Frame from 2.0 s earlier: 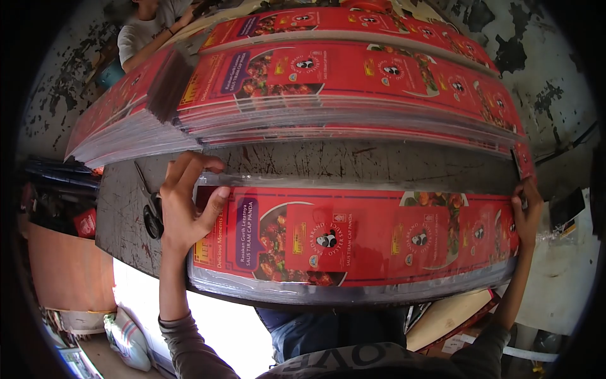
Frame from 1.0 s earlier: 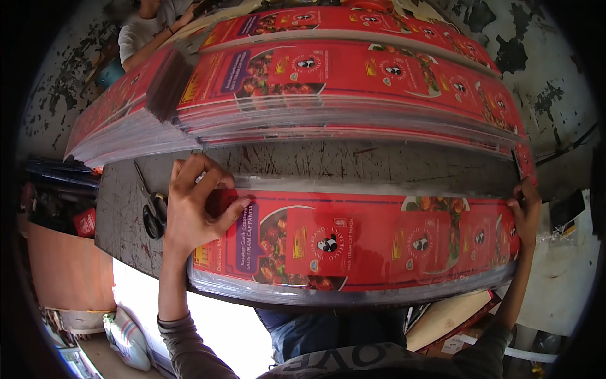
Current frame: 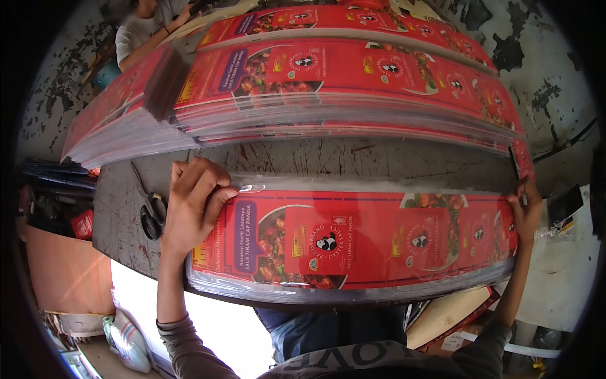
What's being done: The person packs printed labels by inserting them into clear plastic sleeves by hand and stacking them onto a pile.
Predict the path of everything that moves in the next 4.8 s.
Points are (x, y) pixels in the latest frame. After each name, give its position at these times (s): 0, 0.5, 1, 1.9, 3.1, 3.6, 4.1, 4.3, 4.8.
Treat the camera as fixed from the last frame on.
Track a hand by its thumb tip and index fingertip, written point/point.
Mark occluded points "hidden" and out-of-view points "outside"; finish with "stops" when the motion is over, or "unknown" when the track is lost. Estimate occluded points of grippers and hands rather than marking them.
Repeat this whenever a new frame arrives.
red printed label in clear sleeve: (369, 240) (368, 245) (367, 243) (368, 244) (376, 252) (371, 249) (375, 241) (378, 243) (392, 227)
left hand: (233, 191)/(223, 185) (233, 189)/(221, 184) (231, 194)/(215, 190) (226, 195)/(204, 192) (116, 228)/(178, 168) (144, 234)/(185, 191) (155, 242)/(184, 189) (164, 249)/(196, 200) (161, 232)/(183, 184)
right hand: (506, 195)/(521, 196) (504, 193)/(519, 196) (506, 196)/(516, 197) (516, 191)/(521, 196) (525, 193)/(522, 193) (525, 221)/(532, 210) (356, 337)/(383, 277) (424, 302)/(445, 260) (547, 257)/(545, 233)

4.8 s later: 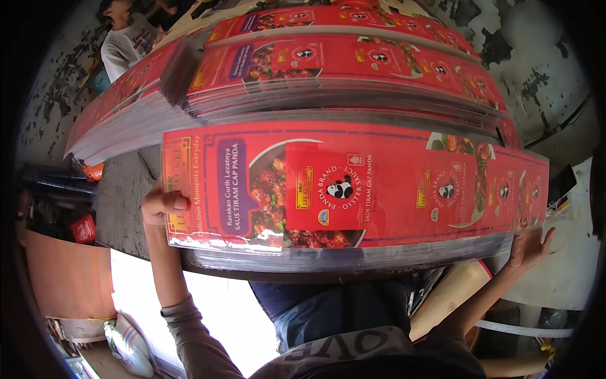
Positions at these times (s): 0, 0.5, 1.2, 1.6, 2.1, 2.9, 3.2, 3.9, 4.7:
red printed label in clear sleeve: (388, 188) (344, 52) (342, 52) (341, 47) stops
red printed label: (328, 16) (328, 16) (328, 16) (329, 14) (333, 13) (390, 95) (393, 119) (412, 105) (415, 107)
left hand: (172, 206)/(194, 161) (226, 64)/(212, 24) (265, 97)/(261, 60) (263, 98)/(259, 61) (262, 99)/(257, 61) (196, 106)/(193, 76) (202, 165)/(197, 148) (236, 129)/(255, 133) (233, 138)/(246, 147)
right hand: (543, 227)/(538, 205) (509, 102)/(502, 103) (479, 70)/(484, 56) (389, 34)/(387, 16) (411, 27)/(414, 20) (452, 141)/(462, 79) (460, 118)/(472, 100) (473, 108)/(483, 103) (473, 111)/(481, 104)

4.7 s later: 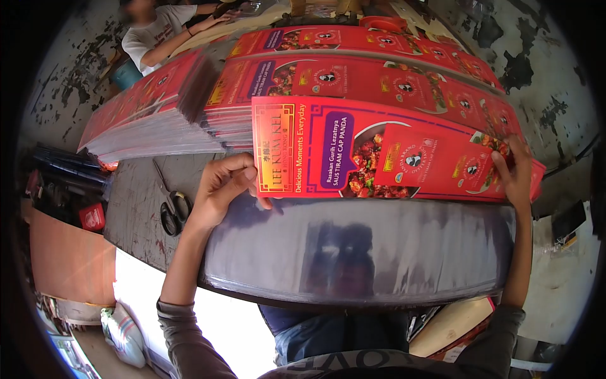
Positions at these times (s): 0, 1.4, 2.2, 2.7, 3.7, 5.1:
red printed label: (442, 161) (450, 165) (457, 185) (215, 126) (402, 182) (395, 194)
clear plastic sleeve: (367, 250) (367, 250) (389, 250) (396, 252) (369, 255) (356, 260)
left hand: (253, 169)/(266, 178) (263, 204)/(263, 173) (251, 222)/(254, 204) (245, 250)/(241, 256) (219, 203)/(219, 173) (221, 198)/(219, 169)
right hand: (495, 152)/(503, 145) (502, 154)/(514, 145) (498, 143)/(512, 140) (375, 86)/(411, 94) (470, 177)/(489, 169) (474, 182)/(489, 171)

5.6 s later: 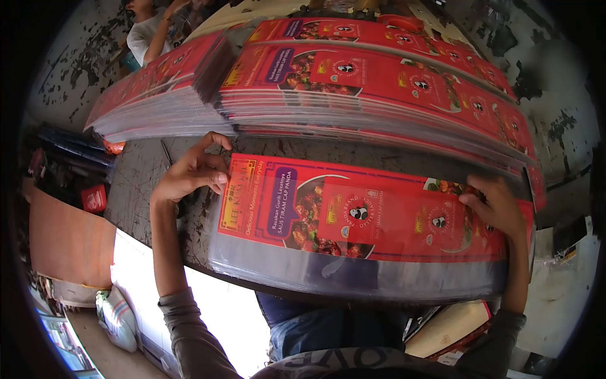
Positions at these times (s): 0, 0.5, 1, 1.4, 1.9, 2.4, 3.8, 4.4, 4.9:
red printed label: (398, 216) (400, 216) (400, 216) (399, 238) (397, 243) (397, 243) (394, 243) (403, 252) (404, 268)
clear plastic sleeve: (365, 244) (395, 239) (395, 238) (398, 240) (397, 243) (398, 241) (395, 241) (403, 250) (404, 268)
left hand: (227, 177)/(226, 149) (285, 203)/(276, 160) (271, 189)/(264, 158) (261, 182)/(254, 164) (271, 190)/(254, 174) (273, 192)/(255, 180) (260, 183)/(241, 175) (229, 184)/(213, 183) (190, 213)/(184, 184)
right hand: (462, 203)/(476, 197) (493, 230)/(509, 198) (497, 223)/(515, 196) (497, 223)/(515, 208) (496, 221)/(516, 215) (497, 224)/(516, 217) (513, 220)/(523, 222) (539, 227)/(546, 232) (561, 238)/(559, 239)

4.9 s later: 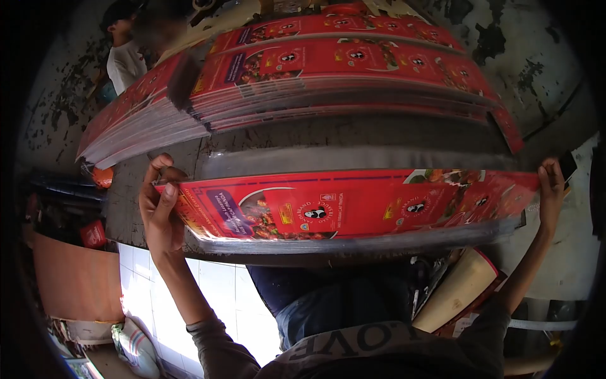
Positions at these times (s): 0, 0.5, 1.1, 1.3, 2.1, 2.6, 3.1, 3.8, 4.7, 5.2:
red printed label: (362, 207) (368, 214) (359, 205) (349, 200) (367, 178) (356, 180) (348, 180) (348, 185) (358, 184) (361, 185)
clear plastic sleeve: (362, 207) (368, 214) (359, 205) (349, 200) (367, 178) (356, 180) (348, 180) (348, 185) (358, 184) (361, 185)
left hand: (173, 186)/(168, 169) (151, 234)/(186, 193) (129, 202)/(197, 187) (134, 197)/(199, 184) (136, 182)/(191, 157) (191, 140)/(214, 148) (199, 151)/(220, 154) (202, 141)/(217, 150) (201, 144)/(222, 146) (189, 145)/(212, 144)
right hand: (542, 166)/(542, 168) (520, 177)/(521, 144) (366, 210)/(361, 149) (336, 211)/(330, 171) (318, 124)/(325, 127) (277, 138)/(282, 125) (265, 136)/(272, 132) (267, 138)/(270, 135) (443, 153)/(435, 140) (498, 175)/(495, 153)

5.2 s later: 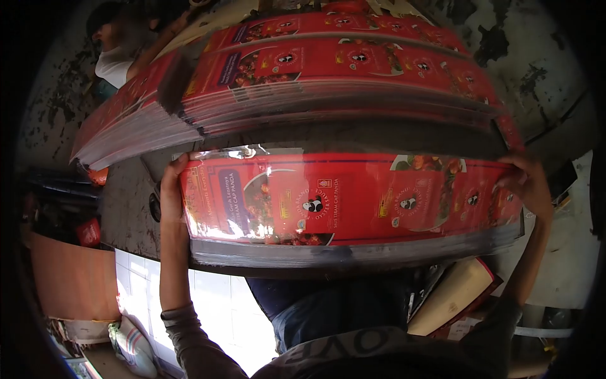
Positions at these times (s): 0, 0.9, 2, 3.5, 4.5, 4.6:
red printed label: (362, 201) (364, 202) (366, 229) (361, 201) (342, 63) (342, 62)
clear plastic sleeve: (362, 201) (364, 202) (366, 229) (361, 201) (342, 63) (342, 62)
left hand: (180, 154)/(205, 151) (167, 153)/(187, 137) (141, 189)/(162, 190) (146, 166)/(169, 161) (266, 86)/(279, 53) (263, 93)/(286, 58)
right hand: (501, 188)/(500, 165) (506, 178)/(509, 170) (530, 206)/(536, 196) (543, 188)/(545, 174) (482, 59)/(481, 56) (487, 55)/(485, 52)

